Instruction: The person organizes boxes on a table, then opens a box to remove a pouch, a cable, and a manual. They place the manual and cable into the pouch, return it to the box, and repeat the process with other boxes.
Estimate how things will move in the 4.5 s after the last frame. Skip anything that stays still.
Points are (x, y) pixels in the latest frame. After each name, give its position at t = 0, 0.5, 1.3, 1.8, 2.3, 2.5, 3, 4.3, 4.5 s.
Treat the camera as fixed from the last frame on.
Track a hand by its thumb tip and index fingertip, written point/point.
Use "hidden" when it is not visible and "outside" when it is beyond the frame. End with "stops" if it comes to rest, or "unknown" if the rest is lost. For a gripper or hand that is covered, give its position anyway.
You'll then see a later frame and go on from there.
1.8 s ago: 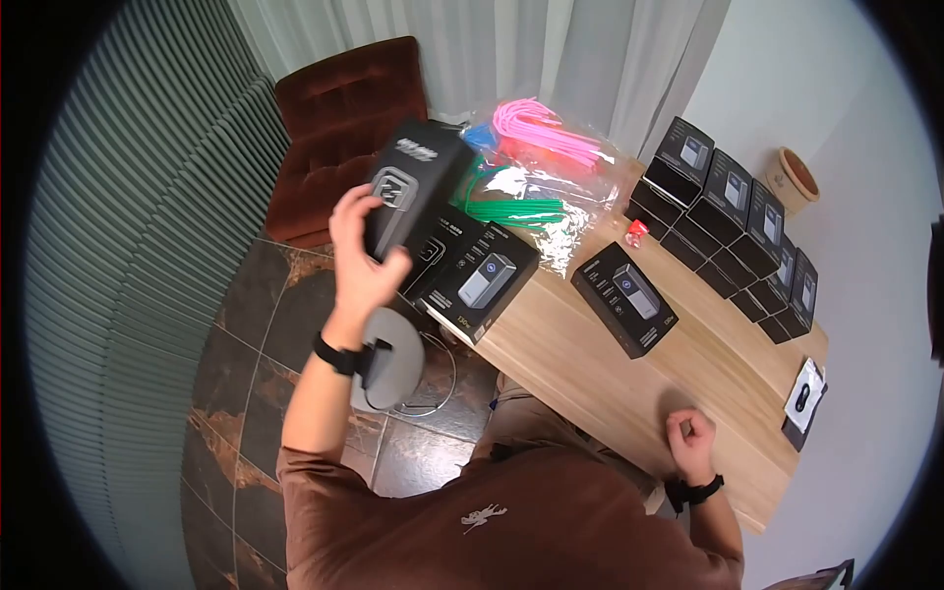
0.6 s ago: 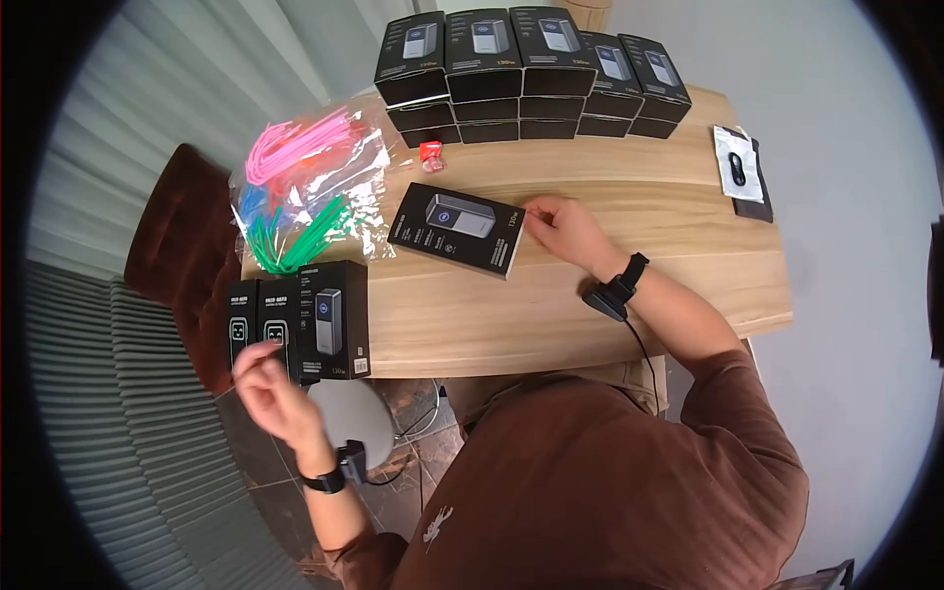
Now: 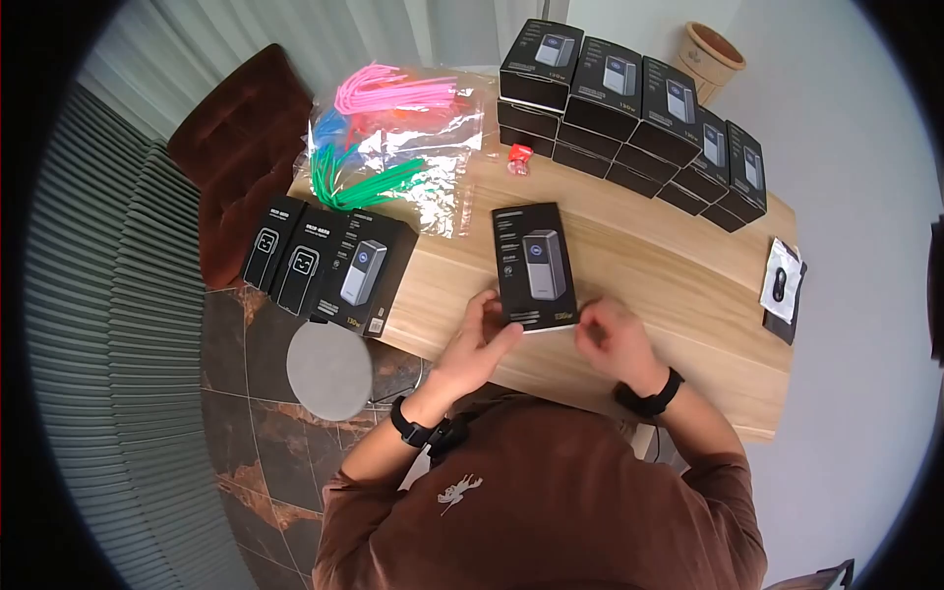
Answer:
black printed box sleeve: (534, 267) (498, 271) (470, 293) (507, 292) (531, 298) stops
black printed box sleeve: (746, 167) (746, 167) (746, 167) (746, 171) (757, 213) (742, 283) (629, 312) stops
left hand: (515, 328)/(496, 292) (428, 349)/(406, 307) (478, 314)/(470, 261) (547, 314)/(558, 295) (583, 306)/(601, 307) (602, 305)/(609, 301) (618, 269)/(613, 246) (609, 258)/(604, 252) (599, 259)/(612, 252)
right hand: (581, 327)/(589, 322) (516, 341)/(513, 331) (612, 284)/(609, 263) (770, 199)/(768, 216) (774, 245)/(767, 245) (764, 331)/(758, 312) (672, 348)/(673, 335) (667, 355)/(676, 342) (668, 361)/(675, 338)

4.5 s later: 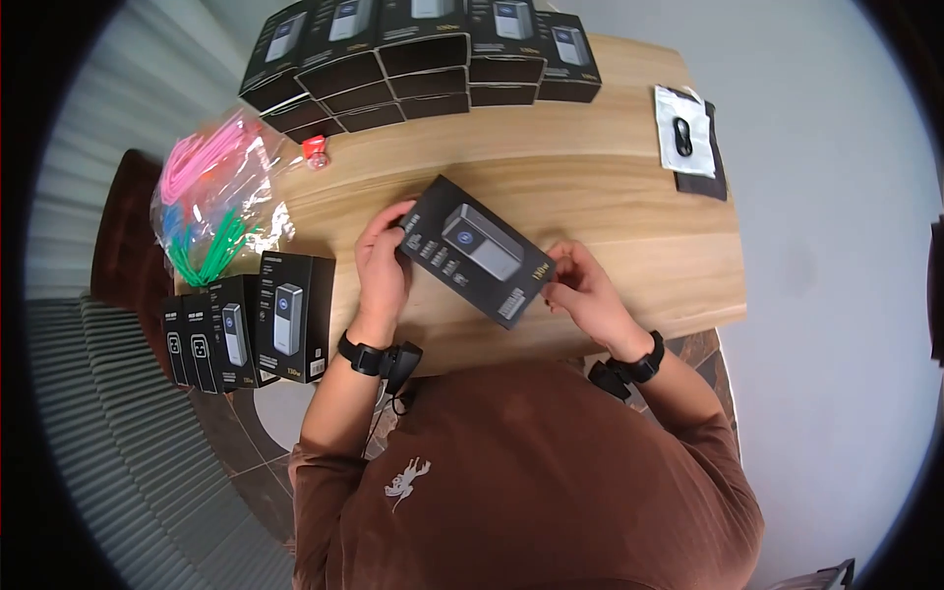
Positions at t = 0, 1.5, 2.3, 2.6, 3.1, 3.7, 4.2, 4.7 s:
black printed box sleeve: (475, 251) (473, 216) (391, 188) stops
black inner box with robot drawing: hidden (546, 261) (570, 231) (553, 237) (560, 238) (562, 241) (554, 248) (561, 259)
left hand: (400, 219)/(413, 203) (404, 172)/(409, 187) (324, 161)/(312, 164) (479, 305)/(480, 273) (518, 341)/(507, 265) (535, 276)/(525, 204) (546, 299)/(526, 217) (495, 279)/(493, 223)
right hand: (546, 288)/(544, 258) (532, 299)/(561, 219) (579, 312)/(613, 243) (575, 313)/(595, 253) (575, 315)/(599, 258) (597, 158)/(592, 160) (595, 148)/(587, 135) (559, 304)/(568, 293)

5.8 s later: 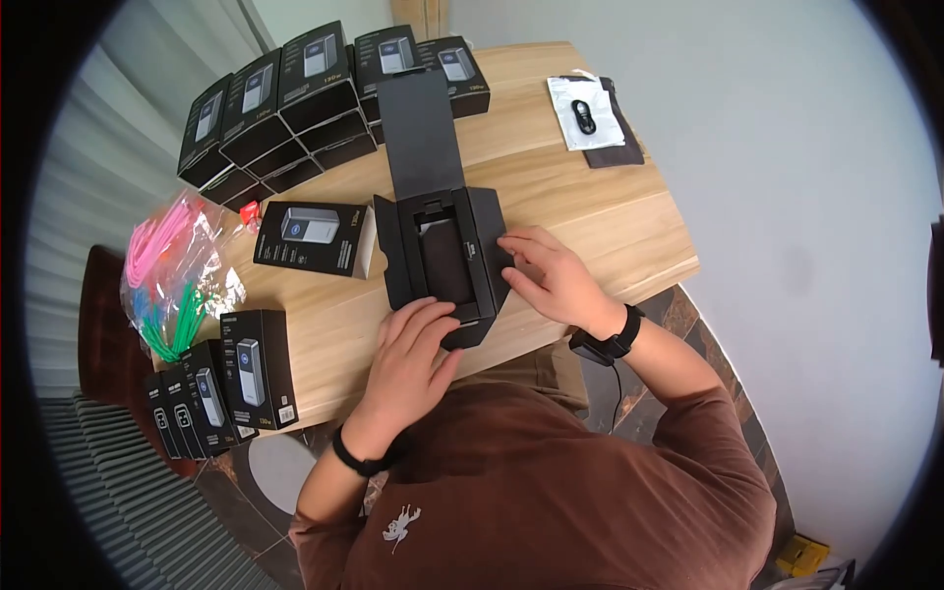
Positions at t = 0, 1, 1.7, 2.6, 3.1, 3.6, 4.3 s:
black inner box with robot drawing: (445, 263) (390, 264) stops
dark gray drawstring pouch: (445, 261) (435, 264) (443, 349) (391, 364) (393, 325) (417, 361) (469, 366)
left hand: (452, 352)/(453, 326) (423, 400)/(419, 385) (426, 344)/(445, 306) (342, 375)/(375, 319) (374, 379)/(375, 335) (391, 395)/(387, 356) (415, 379)/(401, 361)
right hand: (508, 278)/(505, 242) (456, 269)/(428, 226) (448, 329)/(428, 310) (421, 345)/(403, 322) (419, 292)/(410, 251) (447, 352)/(418, 302) (558, 358)/(527, 350)

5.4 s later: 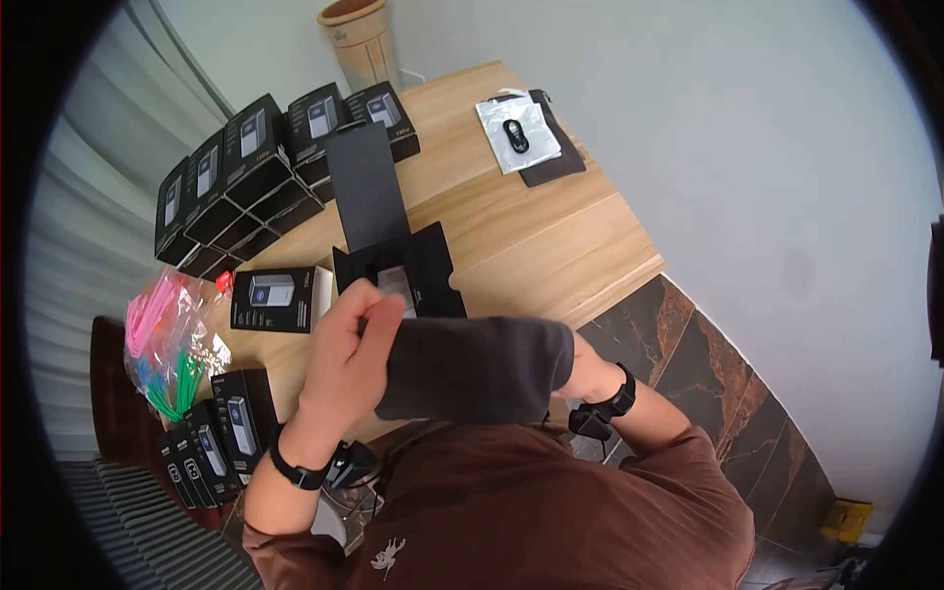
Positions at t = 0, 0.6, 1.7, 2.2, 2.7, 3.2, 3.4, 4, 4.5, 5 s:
dark gray drawstring pouch: (472, 369) (480, 248) (471, 281) stops
translucent plastic bag: hidden (594, 261) (491, 349) (428, 374) (409, 374) (409, 362) (407, 354) (408, 351) (318, 394) (351, 406)
coiled black cable: hidden hidden hidden (451, 361) (425, 375) (457, 356) (470, 340) (471, 329) hidden hidden
left hand: (395, 297)/(381, 325) (390, 197)/(420, 204) (493, 372)/(484, 310) (413, 378)/(413, 339) (400, 374)/(378, 319) (365, 362)/(350, 325) (346, 353)/(348, 335) (353, 369)/(331, 355) (354, 435)/(336, 431) (361, 428)/(342, 415)
right hand: (533, 367)/(497, 335) (604, 285)/(594, 271) (515, 394)/(479, 350) (472, 376)/(447, 384) (437, 408)/(414, 380) (465, 386)/(442, 352) (477, 364)/(462, 322) (491, 353)/(472, 316) (390, 429)/(373, 406) (368, 420)/(352, 411)

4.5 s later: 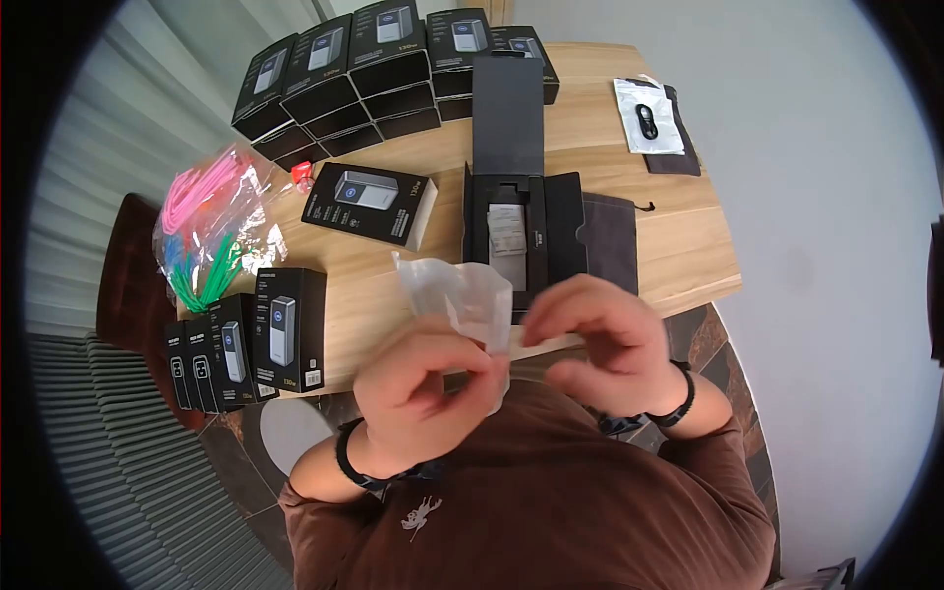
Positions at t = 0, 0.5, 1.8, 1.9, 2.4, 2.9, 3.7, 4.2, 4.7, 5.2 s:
translucent plastic bag: (465, 310) (502, 331) (510, 345) (505, 343) (503, 343) (495, 311) (495, 313) (480, 322) (495, 292) (522, 266)
coiled black cable: hidden hidden hidden hidden hidden (495, 297) (564, 267) (546, 300) (573, 280) (599, 249)
left hand: (492, 367)/(484, 358) (497, 360)/(493, 339) (510, 358)/(513, 363) (506, 356)/(506, 361) (501, 340)/(505, 362) (491, 335)/(482, 357) (446, 336)/(463, 279) (418, 338)/(438, 298) (429, 302)/(434, 292) (456, 304)/(439, 274)
right hand: (546, 366)/(544, 336) (519, 351)/(504, 337) (532, 356)/(532, 350) (533, 350)/(531, 347) (518, 343)/(531, 343) (520, 357)/(540, 359) (570, 332)/(584, 312) (555, 287)/(542, 274) (591, 271)/(607, 275) (621, 239)/(621, 222)

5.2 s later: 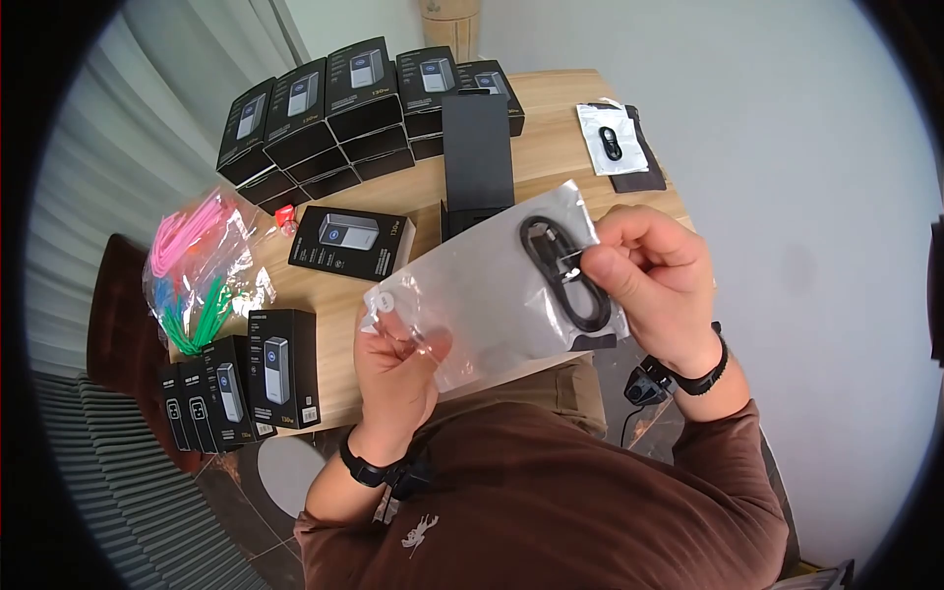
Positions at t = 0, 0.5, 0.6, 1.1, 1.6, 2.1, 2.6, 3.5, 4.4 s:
translucent plastic bag: (497, 295) (513, 309) (510, 308) (518, 319) (522, 326) (520, 354) (617, 232) (610, 288) (591, 273)
coiled black cable: (565, 273) (571, 294) (575, 282) (575, 313) (557, 333) (548, 369) (418, 329) (604, 309) hidden
left hand: (441, 334)/(424, 307) (457, 373)/(479, 375) (451, 369)/(475, 379) (466, 366)/(484, 314) (501, 393)/(492, 314) (499, 393)/(506, 352) (385, 345)/(400, 328) (534, 343)/(529, 319) (477, 308)/(484, 267)
right hand: (581, 263)/(580, 247) (589, 275)/(590, 261) (595, 262)/(598, 251) (606, 302)/(594, 256) (586, 282)/(567, 272) (568, 324)/(552, 308) (686, 237)/(674, 206) (618, 322)/(627, 273) (607, 274)/(623, 269)

